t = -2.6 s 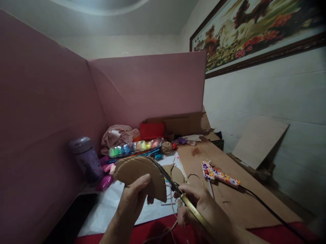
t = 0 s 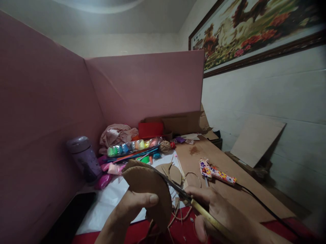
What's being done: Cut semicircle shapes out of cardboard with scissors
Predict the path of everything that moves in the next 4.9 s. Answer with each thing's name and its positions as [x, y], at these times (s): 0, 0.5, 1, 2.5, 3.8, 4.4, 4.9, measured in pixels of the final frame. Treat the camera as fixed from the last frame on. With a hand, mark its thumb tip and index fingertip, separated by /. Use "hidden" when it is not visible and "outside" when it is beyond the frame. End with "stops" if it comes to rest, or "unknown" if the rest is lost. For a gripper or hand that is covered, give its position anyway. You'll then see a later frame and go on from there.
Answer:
corrugated cardboard semicircle: [151, 188] [152, 189] [154, 193] [158, 200] [162, 205] [165, 208] [165, 210]
left hand: [155, 197]/[158, 204] [157, 198]/[159, 200] [157, 207]/[163, 192] [162, 222]/[169, 203] [163, 232]/[172, 211] [164, 240]/[174, 220] [166, 243]/[177, 229]
right hand: [185, 223]/[188, 216] [187, 224]/[192, 218] [189, 220]/[192, 214] [196, 223]/[192, 218] [198, 228]/[195, 219] [201, 223]/[193, 218] [203, 223]/[194, 218]

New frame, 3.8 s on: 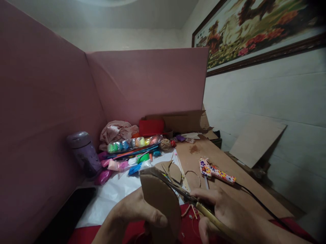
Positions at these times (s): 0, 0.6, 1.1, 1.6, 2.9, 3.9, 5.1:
corrugated cardboard semicircle: [162, 202] [164, 205] [165, 207] [166, 211] [167, 219] [164, 187] [157, 173]
gold-handled scissors: [191, 199] [189, 197] [190, 197] [189, 197] [190, 197] [177, 168] [179, 165]
left hand: [163, 228]/[172, 208] [164, 236]/[174, 217] [165, 239]/[176, 226] outside/[175, 233] outside [155, 177]/[158, 167] [161, 178]/[162, 170]
right hand: [197, 225]/[195, 216] [201, 221]/[192, 216] [203, 221]/[194, 215] [198, 213]/[194, 211] [201, 220]/[195, 211] [168, 176]/[166, 179] [169, 179]/[166, 159]

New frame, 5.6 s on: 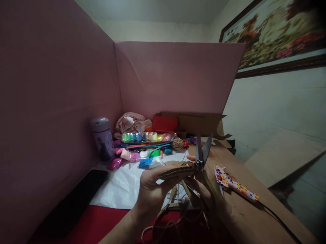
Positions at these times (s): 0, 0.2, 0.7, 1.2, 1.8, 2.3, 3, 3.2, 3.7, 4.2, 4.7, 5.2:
corrugated cardboard semicircle: [176, 172] [173, 170] [174, 167] [172, 172] [174, 167] [173, 166] [143, 153] [142, 153] [134, 150] [136, 150] [137, 151] [143, 153]
gold-handled scissors: [200, 166] [211, 163] [239, 164] hidden hidden hidden [226, 158] [201, 165] [165, 171] [160, 163] [163, 161] [163, 161]
flat rounded cardboard piece: [193, 169] [193, 169] [193, 169] [193, 169] [193, 169] [193, 169] [193, 169] [193, 169] [193, 169] [193, 169] [193, 169] [185, 166]
left hand: [179, 179]/[181, 168] [168, 166]/[166, 159] [159, 159]/[160, 155] [158, 160]/[162, 151] [160, 159]/[161, 151] [173, 167]/[172, 158] [148, 152]/[146, 144] [147, 151]/[145, 144] [139, 146]/[137, 139] [142, 147]/[140, 139] [144, 149]/[142, 144] [150, 151]/[148, 145]
right hand: [189, 175]/[189, 155] [193, 176]/[191, 160] [193, 177]/[195, 158] [201, 186]/[193, 166] [190, 181]/[191, 167] [189, 179]/[190, 168] [187, 167]/[193, 159] [183, 177]/[183, 165] [169, 171]/[156, 168] [162, 161]/[154, 159] [177, 172]/[181, 164] [181, 169]/[183, 157]

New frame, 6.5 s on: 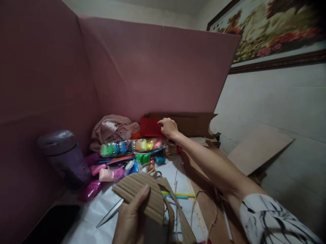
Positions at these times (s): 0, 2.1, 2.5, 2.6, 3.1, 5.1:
corrugated cardboard semicircle: [141, 195] [117, 183] [120, 183] [121, 183] [122, 183] hidden
angular cardboard offcut: [181, 218] [243, 150] outside hidden hidden hidden
thin curved cardboard strip: [171, 218] [171, 218] [171, 218] [171, 218] [171, 218] outside
length of twine: [213, 217] [213, 217] [213, 217] [213, 217] [213, 217] outside
left hand: [150, 186]/[146, 181] [127, 178]/[121, 172] [129, 177]/[125, 174] stops
right hand: [159, 126]/[157, 125] [242, 163]/[232, 164] outside [304, 202]/[312, 212] [184, 219]/[182, 222] outside

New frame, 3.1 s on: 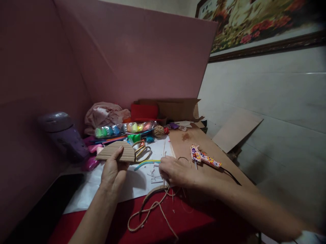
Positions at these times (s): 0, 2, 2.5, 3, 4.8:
corrugated cardboard semicircle: [116, 152] hidden [172, 176] [149, 162] [115, 158]
thin curved cardboard strip: [152, 191] [272, 112] [302, 129] hidden hidden
length of twine: [157, 203] [208, 195] [199, 189] [180, 170] [143, 159]
right hand: [166, 173]/[164, 175] [264, 124]/[265, 122] [289, 139]/[293, 138] [278, 155]/[282, 164] [225, 106]/[231, 120]

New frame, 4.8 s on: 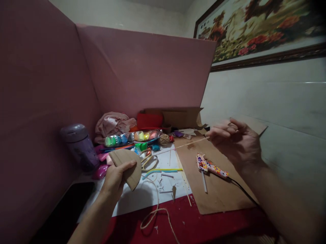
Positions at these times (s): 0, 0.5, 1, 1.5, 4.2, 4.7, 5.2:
corrugated cardboard semicircle: [127, 167] [133, 173] [126, 162] [120, 152] [128, 162] [119, 160] [116, 160]
length of twine: [158, 169] [163, 187] [164, 200] [164, 200] [164, 200] [166, 199] [189, 197]
left hand: [136, 161]/[130, 156] [142, 166]/[139, 160] unknown
right hand: [231, 120]/[237, 133] [195, 143]/[179, 160] [170, 165]/[167, 168] [155, 180]/[155, 181] unknown

